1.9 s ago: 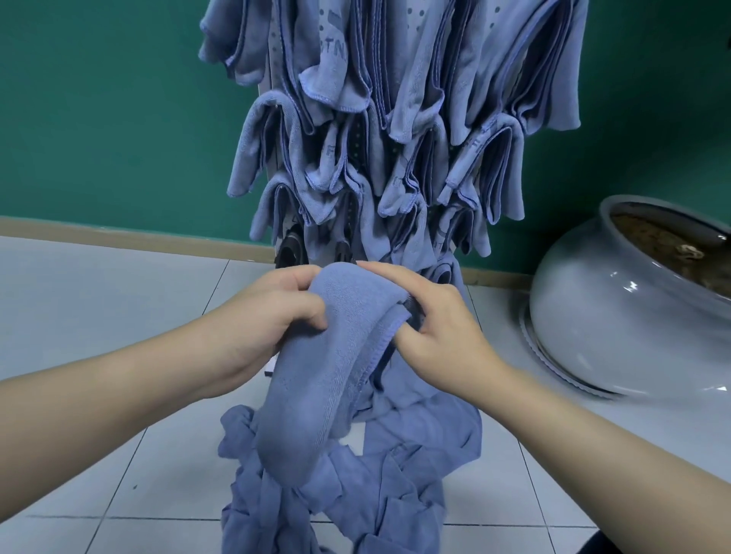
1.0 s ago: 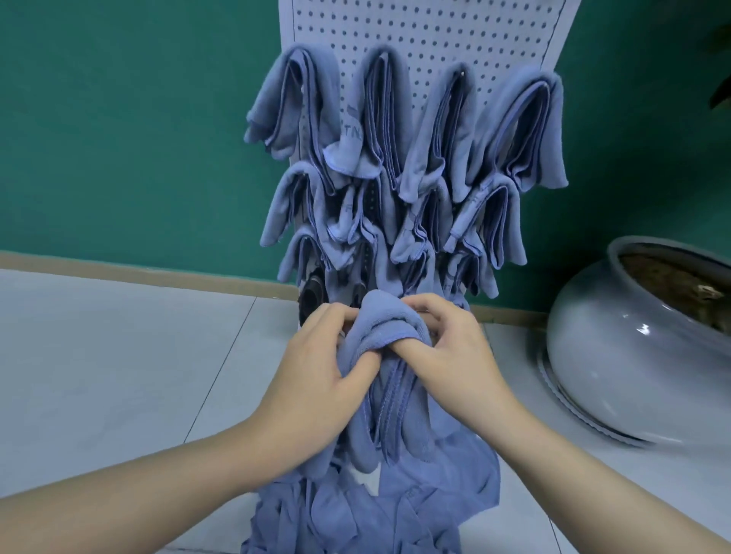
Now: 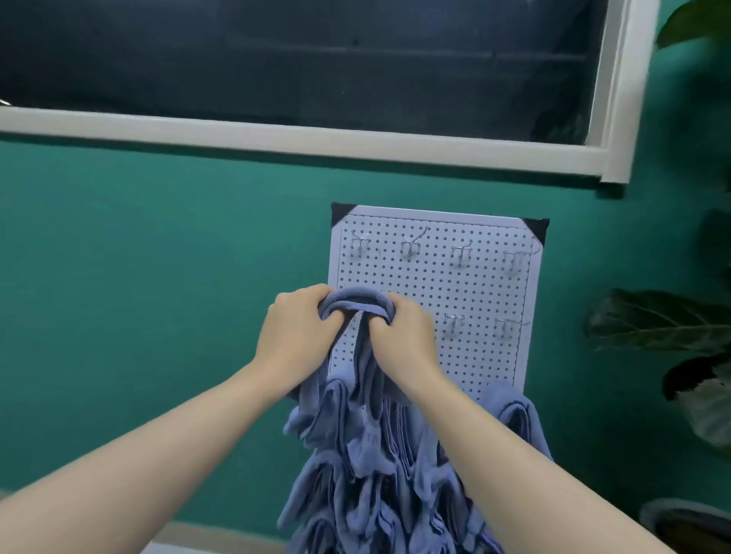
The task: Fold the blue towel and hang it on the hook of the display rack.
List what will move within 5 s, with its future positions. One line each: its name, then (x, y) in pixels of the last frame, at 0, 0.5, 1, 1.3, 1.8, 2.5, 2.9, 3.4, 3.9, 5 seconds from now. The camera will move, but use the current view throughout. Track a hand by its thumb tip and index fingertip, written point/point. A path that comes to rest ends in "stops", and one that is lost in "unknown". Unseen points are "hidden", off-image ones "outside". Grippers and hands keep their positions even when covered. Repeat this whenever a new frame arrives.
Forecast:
blue towel: (356, 337) (340, 321) (348, 338) (347, 338) (337, 342) stops
left hand: (338, 304)/(333, 316) (320, 296)/(315, 311) (337, 333)/(328, 348) (336, 357)/(329, 369) (313, 433)/(324, 403) outside outside outside outside outside
right hand: (384, 320)/(372, 324) (364, 305)/(355, 305) (359, 329)/(352, 316) (356, 351)/(352, 349) (349, 415)/(355, 405) outside outside outside outside outside

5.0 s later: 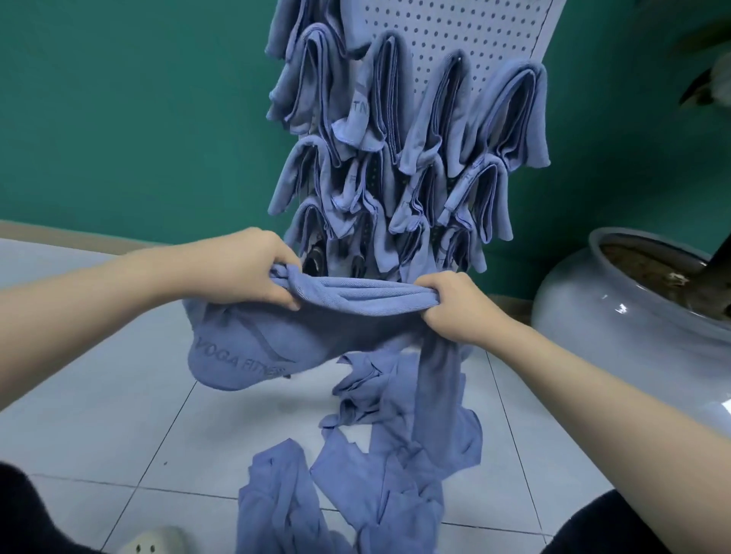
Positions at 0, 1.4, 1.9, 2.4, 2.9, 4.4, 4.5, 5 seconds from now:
blue towel: (331, 326) (366, 337) (368, 316) (367, 316) (362, 313) (343, 317) stops
left hand: (299, 306)/(286, 298) (325, 323)/(317, 334) (345, 303)/(349, 312) (346, 300)/(362, 315) (320, 252)/(337, 258) (301, 245)/(321, 259) (295, 242)/(312, 255) (281, 237)/(298, 250)
right hand: (437, 307)/(426, 315) (376, 309)/(363, 308) (380, 294)/(365, 287) (390, 284)/(376, 277) (395, 278)/(382, 273) (403, 293)/(411, 293) (411, 302)/(415, 297) (429, 298)/(438, 293)

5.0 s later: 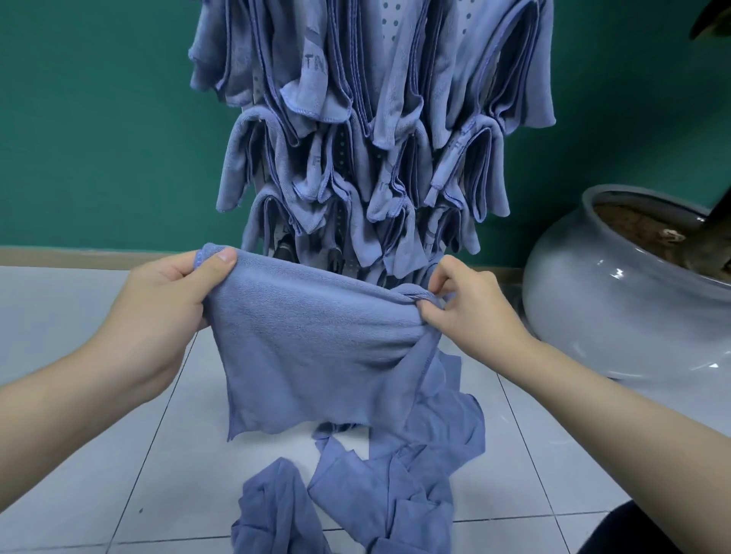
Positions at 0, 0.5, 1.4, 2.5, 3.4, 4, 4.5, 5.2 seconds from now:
blue towel: (320, 343) (305, 338) (318, 339) (334, 311) (345, 353) (346, 351) (361, 355) (370, 325)
left hand: (228, 253)/(254, 266) (203, 242)/(227, 258) (199, 247)/(207, 261) (204, 241)/(184, 238) (336, 292)/(323, 302) (331, 316)/(372, 291) (351, 339)/(350, 328) (321, 254)/(309, 290)
right hand: (426, 302)/(437, 296) (432, 279)/(429, 297) (444, 250)/(433, 256) (471, 227)/(480, 224) (367, 291)/(366, 292) (366, 290)/(362, 286) (392, 269)/(378, 291) (399, 236)/(417, 266)

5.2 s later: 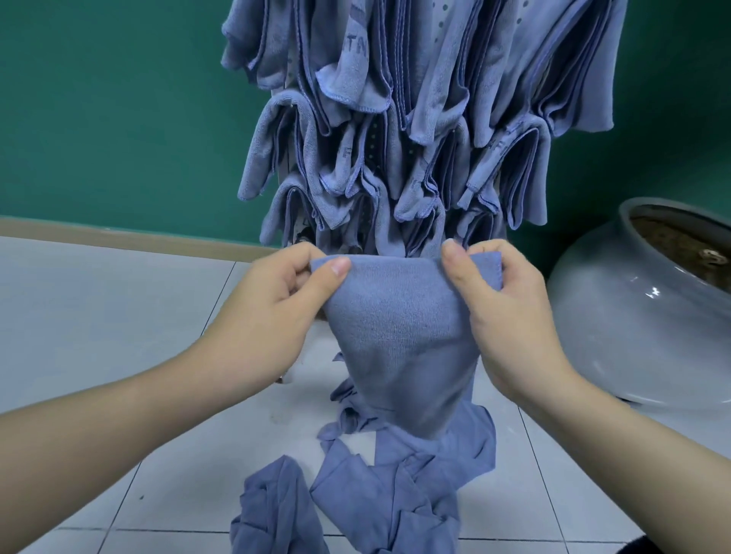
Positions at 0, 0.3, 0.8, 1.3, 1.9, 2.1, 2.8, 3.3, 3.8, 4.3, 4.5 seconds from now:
blue towel: (402, 337) (380, 355) (368, 335) (379, 351) (399, 353) (387, 374) (397, 319) (466, 293) (451, 318) (418, 332) (381, 361)
left hand: (355, 256)/(336, 293) (324, 239)/(332, 263) (355, 295)/(349, 285) (373, 308)/(370, 315) (424, 325)/(401, 300) (412, 327)/(358, 300) (410, 355)/(387, 354) (383, 413)/(381, 425) (370, 437)/(363, 424) (403, 387)/(407, 356) (385, 371)/(398, 356)
right hand: (442, 242)/(456, 275) (432, 277)/(405, 271) (415, 276)/(395, 296) (412, 281)/(410, 318) (422, 275)/(400, 308) (385, 317)/(374, 315) (465, 232)/(441, 223) (584, 164)/(551, 160) (546, 200)/(513, 194) (496, 223)/(477, 231) (471, 261)/(462, 287)

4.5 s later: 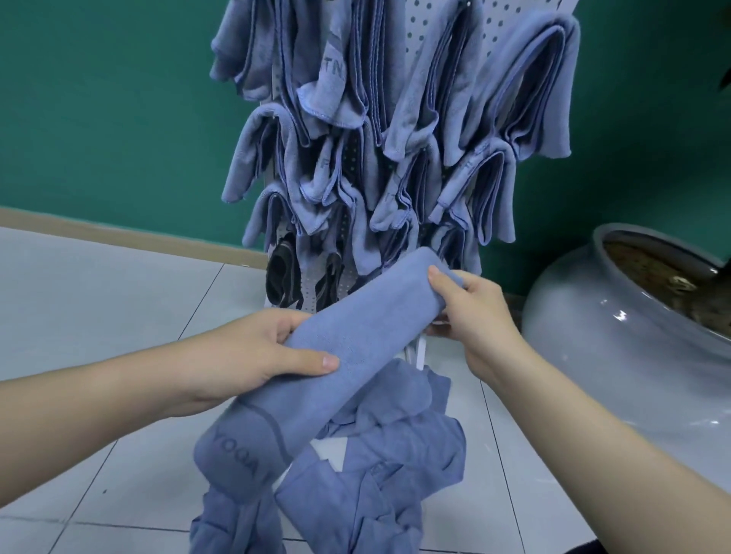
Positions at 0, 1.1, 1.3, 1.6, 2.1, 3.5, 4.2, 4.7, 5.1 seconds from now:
blue towel: (337, 360) (330, 333) (340, 334) (350, 343) (370, 275) outside outside outside outside
left hand: (335, 367)/(351, 355) (317, 308)/(296, 276) (331, 316)/(340, 284) (352, 337)/(356, 293) (330, 258)/(368, 220) outside outside outside (253, 254)/(264, 240)
right hand: (432, 271)/(424, 295) (367, 310)/(352, 268) (374, 310)/(348, 286) (361, 315)/(373, 339) (389, 244)/(399, 271) outside outside outside (320, 230)/(323, 212)

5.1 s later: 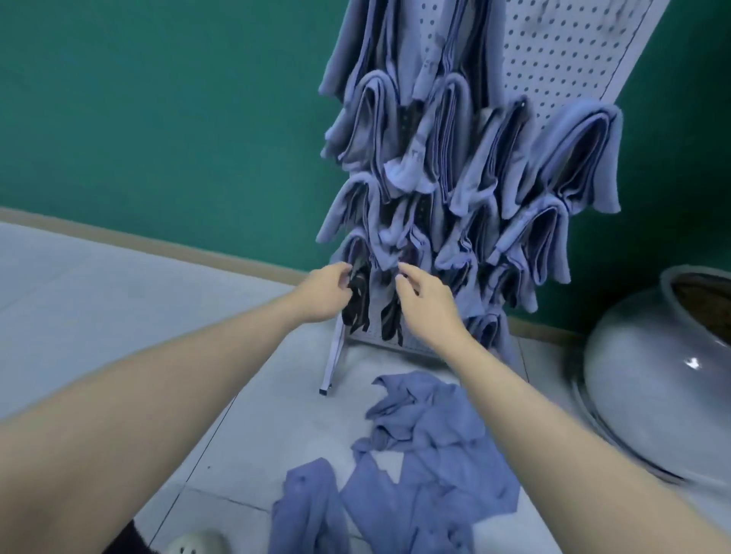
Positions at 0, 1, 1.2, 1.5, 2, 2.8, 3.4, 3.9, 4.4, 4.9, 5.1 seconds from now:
blue towel: (308, 508) outside (355, 530) (386, 486) (394, 351) (400, 395) (392, 375) (411, 376) (407, 393) (397, 383) (397, 376)
left hand: (344, 289)/(351, 277) (323, 507)/(323, 503) (344, 458)/(339, 460) (368, 378)/(366, 379) (381, 305)/(375, 318) (374, 325)/(370, 328) (374, 287)/(364, 286) (397, 353)/(387, 377) (426, 389)/(431, 381) (403, 333)/(414, 343) (391, 328)/(401, 337)
right hand: (399, 274)/(400, 258) (363, 505)/(357, 511) (346, 493)/(356, 497) (365, 443)/(367, 449) (415, 300)/(401, 311) (418, 351)/(409, 328) (393, 365)/(384, 363) (428, 331)/(406, 328) (423, 335)/(406, 340) (401, 365)/(396, 350) (421, 356)/(425, 355)

